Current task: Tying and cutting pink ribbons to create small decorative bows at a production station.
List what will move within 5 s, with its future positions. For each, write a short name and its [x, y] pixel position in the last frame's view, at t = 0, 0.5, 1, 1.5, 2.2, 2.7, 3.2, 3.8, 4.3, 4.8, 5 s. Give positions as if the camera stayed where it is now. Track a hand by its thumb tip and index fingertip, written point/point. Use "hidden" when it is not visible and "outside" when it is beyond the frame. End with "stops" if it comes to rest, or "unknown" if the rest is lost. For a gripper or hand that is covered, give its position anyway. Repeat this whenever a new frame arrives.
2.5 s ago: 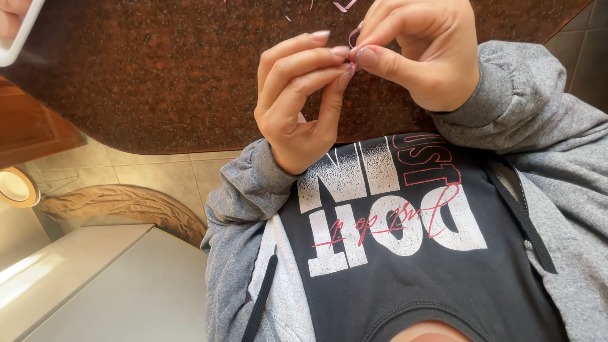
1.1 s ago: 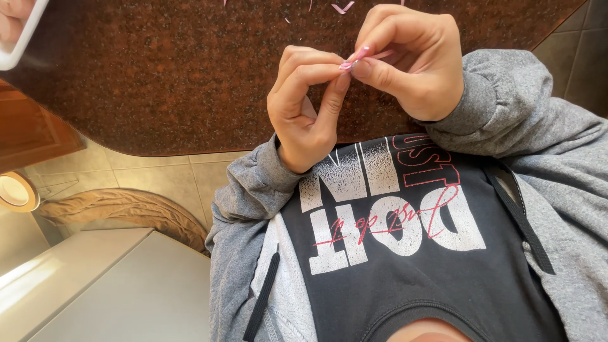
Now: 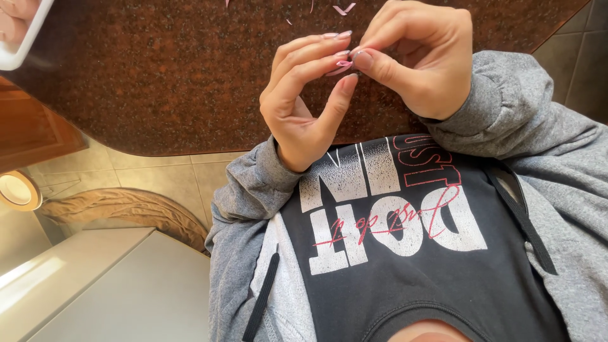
thin pink ribbon strand: [351, 57] [360, 62] [365, 52] [361, 18] [356, 24] [353, 28] [355, 22] [349, 27] [346, 30] stops
left hand: [351, 75]/[347, 62] [340, 75]/[341, 78] [349, 62]/[350, 65] [344, 47]/[343, 40] [344, 43]/[347, 42] [346, 47]/[342, 18] [341, 39]/[346, 30] [344, 37]/[342, 34] [341, 43]/[339, 37] stops
right hand: [353, 52]/[363, 59] [360, 59]/[368, 69] [363, 55]/[365, 51] [355, 33]/[353, 29] [356, 37]/[354, 32] [353, 39]/[352, 40] [358, 24]/[357, 28] [354, 30]/[352, 34] [350, 36]/[355, 42] stops

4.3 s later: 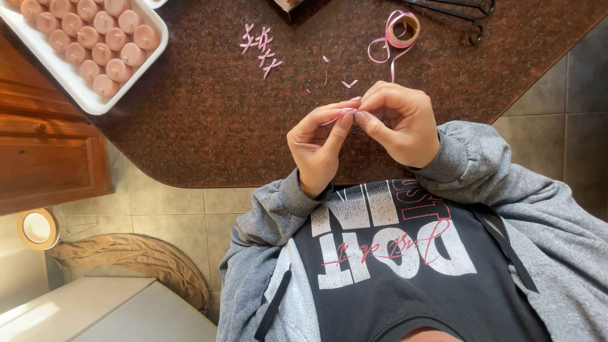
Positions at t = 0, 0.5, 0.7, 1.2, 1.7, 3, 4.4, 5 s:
thin pink ribbon strand: [353, 111] [353, 112] [353, 112] [358, 100] [352, 98] [358, 105] [346, 108] [339, 109]
left hand: [350, 119]/[349, 115] [349, 120]/[348, 117] [350, 120]/[349, 118] [354, 116]/[349, 121] [348, 117]/[347, 121] [359, 117]/[357, 116] [339, 120]/[337, 114] [329, 114]/[327, 115]
right hand: [356, 115]/[360, 119] [356, 115]/[360, 120] [358, 114]/[360, 118] [360, 106]/[362, 110] [359, 106]/[364, 112] [360, 108]/[360, 108] [338, 116]/[342, 121] [340, 106]/[344, 124]

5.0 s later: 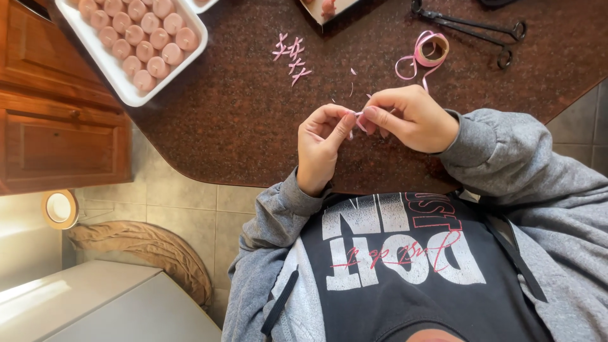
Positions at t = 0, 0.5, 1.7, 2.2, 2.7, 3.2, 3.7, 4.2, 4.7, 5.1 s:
thin pink ribbon strand: [363, 114] [376, 119] [384, 111] [388, 123] [388, 126] [389, 122] [385, 125] [382, 119] [386, 109] [384, 110]
small pink ribbon bow: [357, 116] [363, 126] [369, 129] [353, 126] [354, 126] [347, 126] [347, 129] [346, 128] [369, 126] [372, 130]
black wick trimmer scissors: [469, 29] [469, 29] [469, 29] [449, 87] [436, 125] [426, 153] [402, 155] [393, 154] [411, 102] [400, 105]
left hand: [353, 118]/[351, 119] [360, 126]/[362, 120] [369, 136]/[370, 133] [353, 132]/[355, 127] [351, 130]/[355, 127] [343, 126]/[346, 129] [346, 130]/[343, 138] [343, 128]/[339, 137] [365, 127]/[367, 124] [361, 130]/[371, 125]
right hand: [364, 112]/[366, 129] [366, 126]/[371, 131] [370, 120]/[374, 125] unknown

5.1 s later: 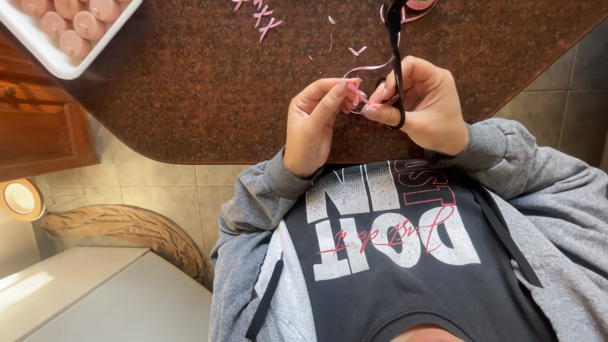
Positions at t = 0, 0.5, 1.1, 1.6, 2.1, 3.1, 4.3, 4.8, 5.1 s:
thin pink ribbon strand: [369, 67] [363, 69] [361, 70] [359, 71] [360, 72] [352, 64] [352, 64] [355, 63] [371, 36]
small pink ribbon bow: [357, 92] [361, 98] [311, 67] [314, 74] [313, 75] [243, 30] [236, 20] stops
black wick trimmer scissors: [397, 59] [390, 64] [391, 117] [383, 112] [384, 112] [463, 27] outside outside outside
left hand: [345, 92]/[355, 86] [358, 101]/[361, 98] [312, 74]/[314, 73] [312, 75]/[314, 76] [312, 78]/[314, 80] [247, 36]/[243, 32] outside/[215, 19] [340, 74]/[335, 80] [363, 42]/[354, 43]
right hand: [366, 113]/[391, 97] [371, 115]/[388, 99] [439, 167]/[416, 121] [430, 155]/[418, 127] [426, 150]/[424, 133] [462, 73]/[462, 58] outside outside/[543, 12] [359, 9]/[358, 20]

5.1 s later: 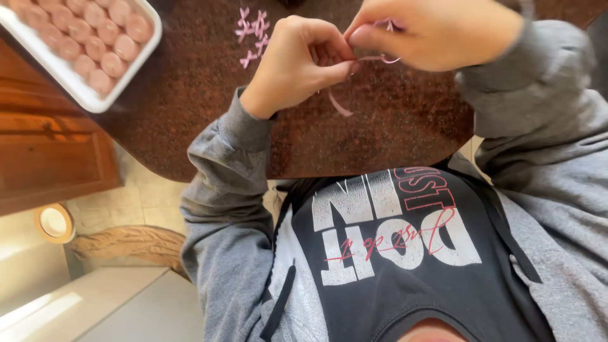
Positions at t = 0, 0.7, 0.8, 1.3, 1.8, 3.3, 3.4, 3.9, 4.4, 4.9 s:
thin pink ribbon strand: [366, 59] [357, 47] [358, 44] [360, 43] [361, 41] [345, 21] [345, 20] [344, 27] [347, 19] [350, 11]
black wick trimmer scissors: [502, 8] outside stops
left hand: [358, 65]/[350, 66] [353, 66]/[357, 64] [354, 71]/[357, 68] [350, 72]/[353, 64] [350, 63]/[355, 60] [348, 31]/[349, 15] [347, 30]/[348, 17] [328, 21]/[327, 22] [344, 29]/[343, 25] [346, 23]/[344, 22]
right hand: [353, 37]/[355, 45] [376, 37]/[370, 43] [377, 39]/[372, 42] [380, 35]/[386, 35] [385, 30]/[372, 34] [354, 20]/[351, 26] [351, 22]/[350, 26] [368, 29]/[363, 33] [353, 26]/[340, 9] outside/[348, 15]

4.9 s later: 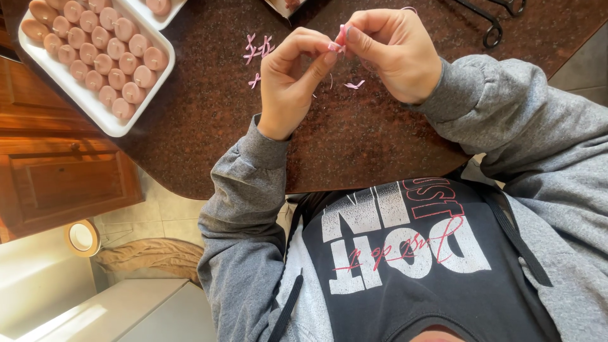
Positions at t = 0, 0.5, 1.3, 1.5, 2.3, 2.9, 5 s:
thin pink ribbon strand: [339, 44] [336, 58] [333, 61] [334, 65] [336, 75] [337, 66] [345, 50]
left hand: [334, 55]/[332, 54] [335, 62]/[332, 65] [333, 61]/[326, 70] [333, 68]/[333, 72] [336, 82]/[332, 79] [331, 69]/[332, 65] [328, 63]/[332, 41]
right hand: [344, 32]/[339, 46] [333, 53]/[338, 55] [338, 53]/[336, 58] [343, 61]/[335, 64] [344, 82]/[334, 74] [344, 62]/[347, 64] [358, 35]/[368, 56]

